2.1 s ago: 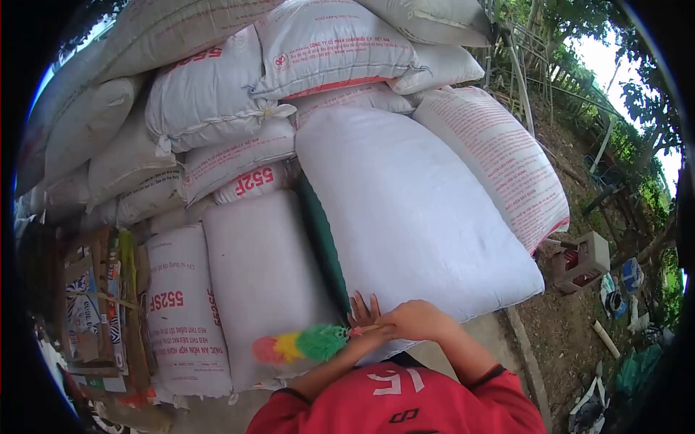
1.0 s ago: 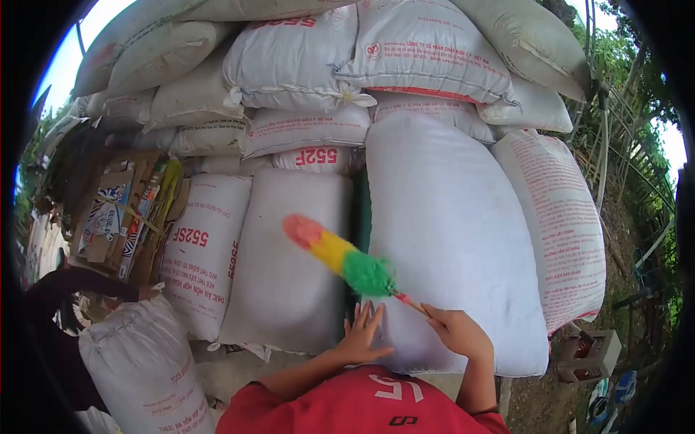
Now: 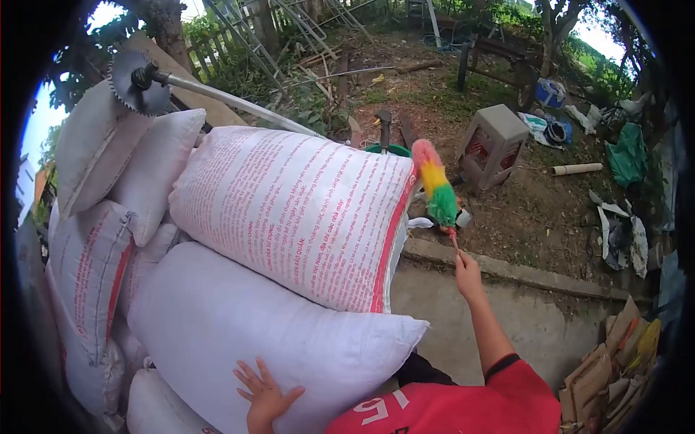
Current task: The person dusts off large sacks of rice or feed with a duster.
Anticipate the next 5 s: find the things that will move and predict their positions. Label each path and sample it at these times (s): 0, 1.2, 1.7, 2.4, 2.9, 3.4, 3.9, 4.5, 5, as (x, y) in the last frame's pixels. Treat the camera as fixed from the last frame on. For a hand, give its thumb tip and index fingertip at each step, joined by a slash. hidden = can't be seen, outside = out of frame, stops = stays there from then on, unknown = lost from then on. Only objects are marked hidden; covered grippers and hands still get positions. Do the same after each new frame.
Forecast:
pink, yellow and green feather duster: (438, 191) (407, 263) (418, 238) (407, 260) (409, 277) (395, 321) (413, 297) (411, 249) (416, 235)
left hand: (303, 393)/(253, 362) (287, 393)/(247, 366) unknown
right hand: (457, 257)/(457, 250) (427, 311)/(425, 319) (419, 282)/(414, 289) (408, 311)/(402, 318) (405, 323)/(404, 327) (398, 333)/(396, 340) (411, 326)/(405, 337) (424, 304)/(423, 312) (439, 296)/(440, 302)

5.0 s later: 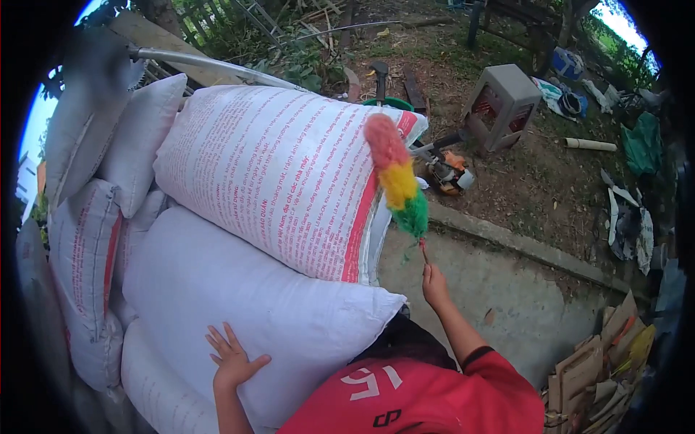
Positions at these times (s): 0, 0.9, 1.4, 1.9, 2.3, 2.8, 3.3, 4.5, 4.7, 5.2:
pink, yellow and green feather duster: (403, 195) (393, 133) (412, 122) (406, 121) (444, 170) (460, 204) (417, 278) (408, 321) (406, 335) (392, 313)
left hand: (269, 362)/(220, 326) (270, 360)/(220, 328) (269, 361)/(221, 329) (271, 362)/(222, 328) (270, 362)/(220, 327) (270, 362)/(221, 329) (272, 357)/(224, 326) (280, 324)/(263, 305) (281, 325)/(263, 308) (278, 327)/(258, 310)
right hand: (425, 266)/(425, 272) (434, 212)/(440, 218) (430, 196)/(434, 204) (433, 197)/(435, 211) (448, 244)/(446, 252) (448, 270)/(446, 277) (452, 328)/(455, 330) (434, 361)/(436, 365) (430, 372)/(431, 375) (419, 366)/(417, 368)

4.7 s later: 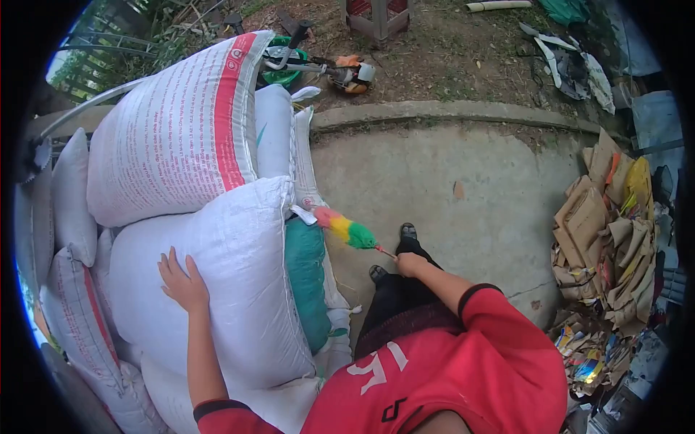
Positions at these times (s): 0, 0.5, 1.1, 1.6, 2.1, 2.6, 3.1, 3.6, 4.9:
pink, yellow and green feather duster: (349, 230) (303, 207) (292, 133) (306, 113) (306, 88) (317, 111) (309, 107) (190, 84) outside
left hand: (188, 259)/(172, 250) (187, 261)/(169, 255) (187, 255)/(170, 246) (185, 247)/(167, 241) (184, 248)/(166, 242) (184, 254)/(165, 246) (184, 263)/(165, 256) (212, 348)/(183, 354) outside
right hand: (395, 260)/(400, 264) (363, 252)/(369, 257) (360, 139)/(365, 142) (347, 149)/(352, 157) (333, 113)/(340, 122) (359, 148)/(368, 157) (359, 144)/(367, 156) (288, 182)/(293, 190) (232, 425)/(225, 422)

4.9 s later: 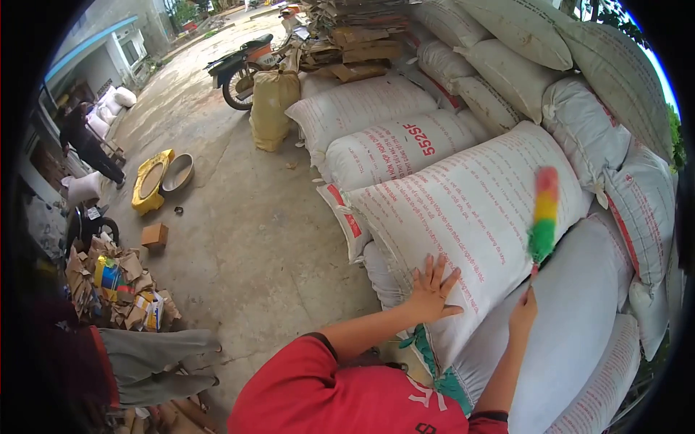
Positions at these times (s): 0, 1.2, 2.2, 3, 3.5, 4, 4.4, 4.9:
pink, yellow and green feather duster: (544, 220) (590, 241) (520, 116) (563, 221) (560, 356) (566, 352) (600, 307) (595, 315)
left hand: (459, 311)/(457, 269) (439, 241)/(422, 211) (420, 184)/(419, 170) (423, 183)/(422, 171) (493, 242)/(494, 224) (526, 313)/(531, 286) (544, 337)/(557, 300) (523, 361)/(540, 319)
right hand: (527, 293)/(531, 284) (566, 295)/(567, 291) (543, 181)/(542, 177) (536, 282)/(544, 278) (512, 423)/(514, 416) (545, 422)/(548, 414) (583, 381)/(579, 386) (588, 381)/(583, 386)

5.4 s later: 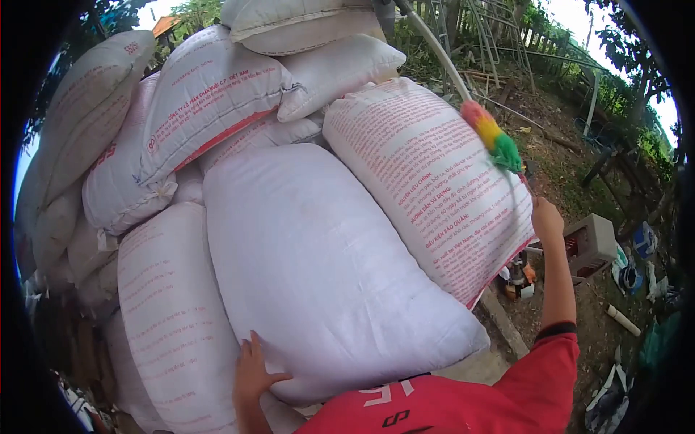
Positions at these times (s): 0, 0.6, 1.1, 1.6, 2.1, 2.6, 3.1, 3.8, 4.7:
pink, yellow and green feather duster: (494, 139) (547, 186) (540, 230) (540, 233) (416, 384) outside outside (167, 420) (122, 420)
left hand: (292, 375)/(250, 337) (392, 338)/(344, 300) (387, 339)/(343, 300) (389, 340)/(340, 303) (376, 385)/(340, 361) outside outside outside outside/(142, 428)
right hand: (535, 200)/(538, 209) (572, 248)/(569, 255) (550, 290)/(547, 293) (541, 292)/(538, 294) (507, 298)/(494, 307) outside (163, 390)/(161, 375) (148, 369)/(146, 355) (145, 425)/(151, 427)

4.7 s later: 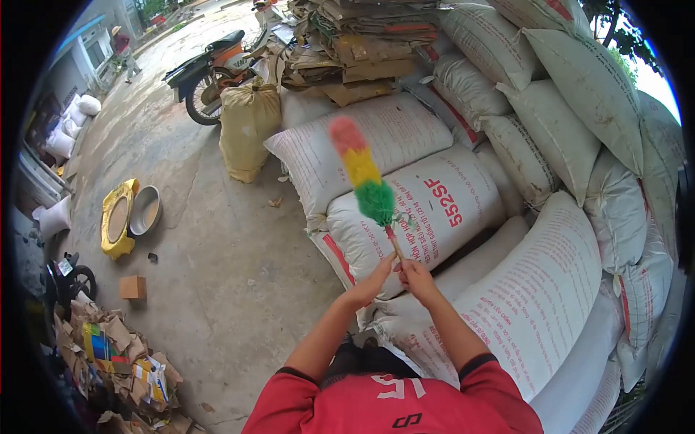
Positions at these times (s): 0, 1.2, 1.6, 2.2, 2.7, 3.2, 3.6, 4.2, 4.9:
pink, yellow and green feather duster: (366, 180) (353, 229) (409, 157) (271, 180) (419, 119) (356, 128) (313, 161) (398, 124) (366, 132)
left hand: (390, 265)/(398, 258) (285, 270)/(279, 270) (241, 286)/(237, 287) (238, 280)/(236, 285) (262, 251)/(256, 256) (277, 234)/(271, 241) (280, 246)/(273, 252) (270, 251)/(265, 259) (220, 212)/(214, 219)
right hand: (404, 261)/(400, 269) (354, 283)/(356, 289) (375, 201)/(370, 208) (308, 210)/(312, 217) (411, 149)/(406, 153) (381, 169)/(380, 177) (347, 195)/(349, 203) (376, 155)/(371, 161) (349, 179)/(345, 188)

